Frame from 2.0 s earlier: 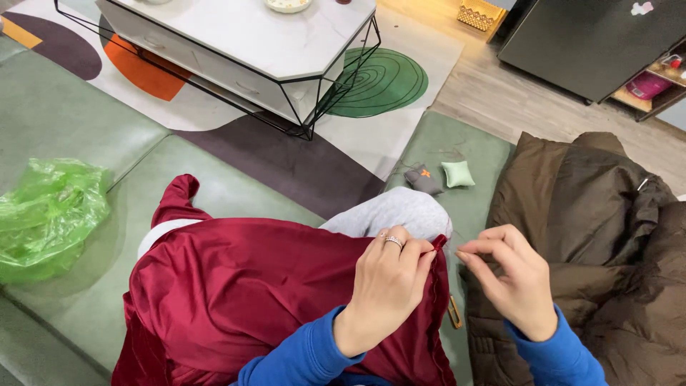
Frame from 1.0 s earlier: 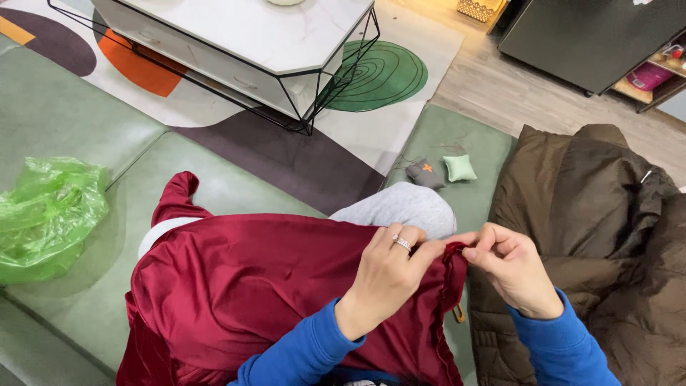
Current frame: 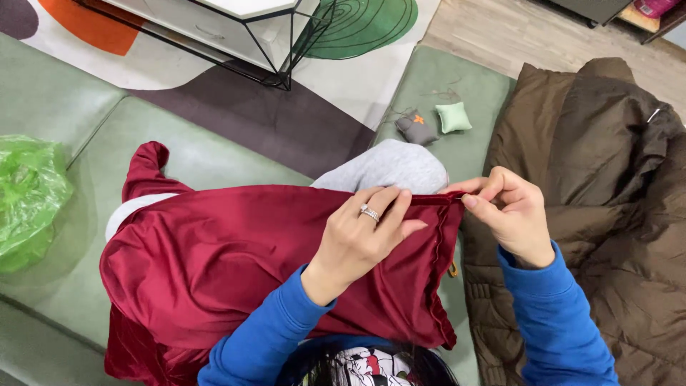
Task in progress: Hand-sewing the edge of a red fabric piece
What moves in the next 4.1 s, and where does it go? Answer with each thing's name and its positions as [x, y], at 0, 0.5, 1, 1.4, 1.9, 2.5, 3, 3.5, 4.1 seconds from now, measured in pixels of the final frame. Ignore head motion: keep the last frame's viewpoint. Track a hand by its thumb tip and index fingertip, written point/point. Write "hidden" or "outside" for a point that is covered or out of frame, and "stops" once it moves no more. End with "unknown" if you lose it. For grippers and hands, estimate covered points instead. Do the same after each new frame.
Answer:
sewing needle with thread: [458, 198] hidden hidden hidden [430, 188] [431, 183] [433, 182] [430, 180] [426, 184]
left hand: [421, 213]/[408, 193] [396, 191]/[402, 188] [405, 200]/[402, 193] [411, 194]/[406, 194] [418, 188]/[410, 187] [416, 186]/[416, 182] [419, 181]/[417, 184] [409, 183]/[423, 182] [401, 193]/[421, 188]
right hand: [458, 196]/[475, 205] [479, 195]/[497, 208] outside [495, 248]/[529, 205] [431, 187]/[433, 176] [434, 181]/[435, 173] [434, 182]/[436, 176] [436, 180]/[434, 174] [427, 184]/[430, 175]

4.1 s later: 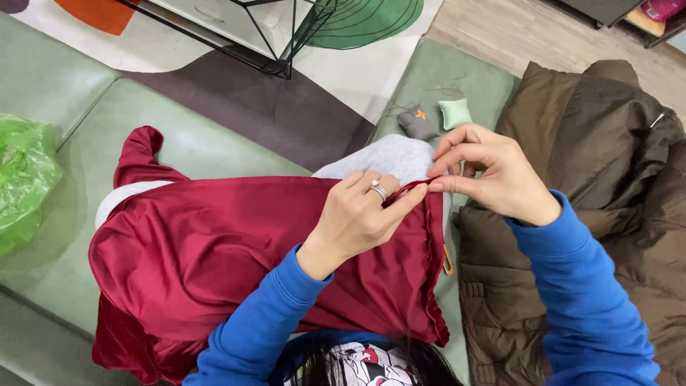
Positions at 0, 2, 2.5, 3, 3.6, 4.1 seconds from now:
red fabric piece: [252, 258] [257, 260] [269, 256] stops
sewing needle with thread: [429, 182] hidden hidden hidden [450, 188] [447, 188]
left hand: [404, 191]/[424, 186] [423, 199]/[429, 190] [426, 205]/[427, 197] [424, 207]/[431, 194] [425, 201]/[435, 189] [431, 200]/[424, 197]
right hand: [430, 182]/[433, 173] [600, 328]/[571, 340] unknown

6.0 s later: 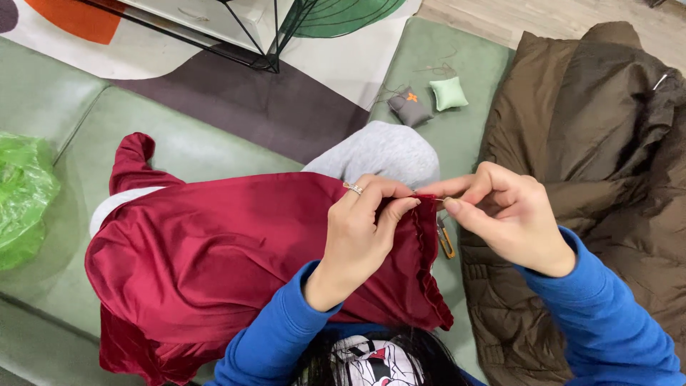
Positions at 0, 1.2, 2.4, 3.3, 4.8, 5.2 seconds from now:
red fabric piece: [249, 254] [235, 277] [246, 268] [249, 263] stops
sewing needle with thread: [439, 199] [448, 217] [428, 202] [447, 187] [455, 180] [457, 177]
left hand: [410, 197]/[405, 198] [417, 232]/[415, 231] [407, 201]/[407, 189] [387, 190]/[392, 183] [397, 195]/[408, 186] [401, 176]/[414, 176]
right hand: [450, 202]/[475, 216] [459, 213]/[473, 216] [452, 201]/[466, 208] [457, 185]/[470, 190] [470, 180]/[483, 186] [470, 173]/[485, 181]

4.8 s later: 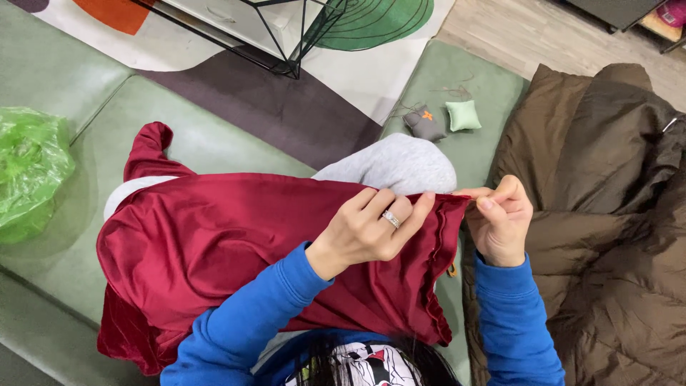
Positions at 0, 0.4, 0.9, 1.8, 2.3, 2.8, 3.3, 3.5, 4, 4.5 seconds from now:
sewing needle with thread: [466, 197] [469, 194] [469, 194] [455, 196] [461, 190] [464, 190] [499, 191] [519, 176] [444, 174] [447, 179]
left hand: [414, 205]/[425, 197] [420, 186]/[432, 189] [429, 204]/[429, 201] [412, 194]/[427, 192] [406, 191]/[418, 191] [419, 201]/[420, 194] [400, 184]/[414, 181] [404, 181]/[414, 179] [396, 182]/[415, 176] [415, 186]/[411, 185]
right hand: [481, 199]/[494, 206] [482, 192]/[496, 201] [482, 194]/[492, 199] [467, 197]/[480, 201] [471, 190]/[483, 198] [474, 190]/[488, 197] [511, 178]/[521, 188] [540, 181]/[556, 196] [450, 181]/[448, 176] [448, 176]/[458, 176]

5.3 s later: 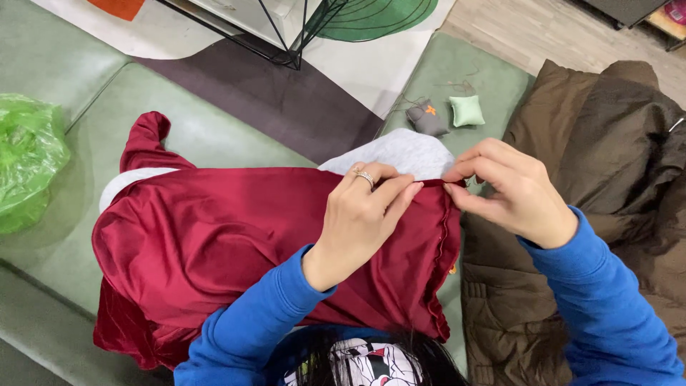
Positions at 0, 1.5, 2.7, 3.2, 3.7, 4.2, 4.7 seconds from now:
sewing needle with thread: [444, 182] [467, 192] [449, 185] [450, 186] [440, 190] [426, 188] [431, 189]
left hand: [415, 184]/[408, 179] [409, 194]/[439, 187] [402, 196]/[415, 191] [427, 191]/[400, 193] [425, 201]/[421, 200] [415, 202]/[409, 201] [408, 198]/[398, 198]
right hand: [448, 184]/[450, 178] [483, 188]/[490, 184] [478, 184]/[464, 182] [480, 184]/[460, 182] [474, 186]/[450, 186] [451, 180]/[433, 186] [448, 179]/[439, 184]

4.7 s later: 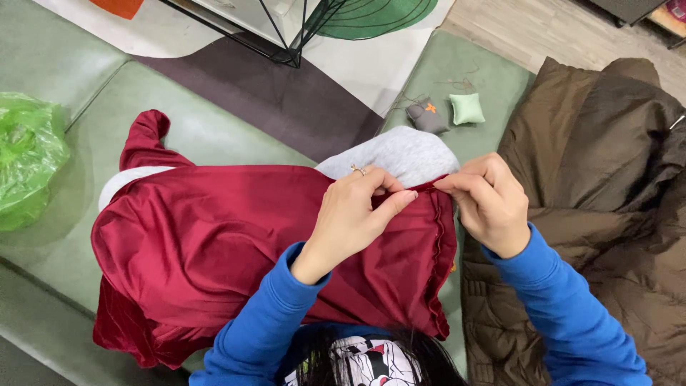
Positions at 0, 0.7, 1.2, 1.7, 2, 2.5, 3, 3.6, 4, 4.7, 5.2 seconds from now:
sewing needle with thread: [432, 187] [436, 214] [459, 225] [452, 196] [456, 185] [458, 186] [454, 190] [452, 203] [437, 213] [434, 228] [463, 194]
left hand: [410, 196]/[399, 195] [419, 220]/[425, 215] [429, 223]/[435, 200] [383, 203]/[403, 191] [414, 201]/[404, 179] [397, 197]/[404, 188] [410, 189]/[404, 182] [411, 199]/[406, 197] [412, 214]/[409, 212] [415, 220]/[418, 218] [415, 193]/[413, 174]
right hand: [449, 177]/[440, 182] [442, 209]/[444, 209] [469, 233]/[484, 238] [475, 205]/[491, 209] [477, 193]/[496, 198] [480, 191]/[495, 198] [477, 192]/[494, 200] [461, 206]/[477, 223] [431, 209]/[447, 223] [444, 227]/[462, 231] [483, 196]/[497, 202]

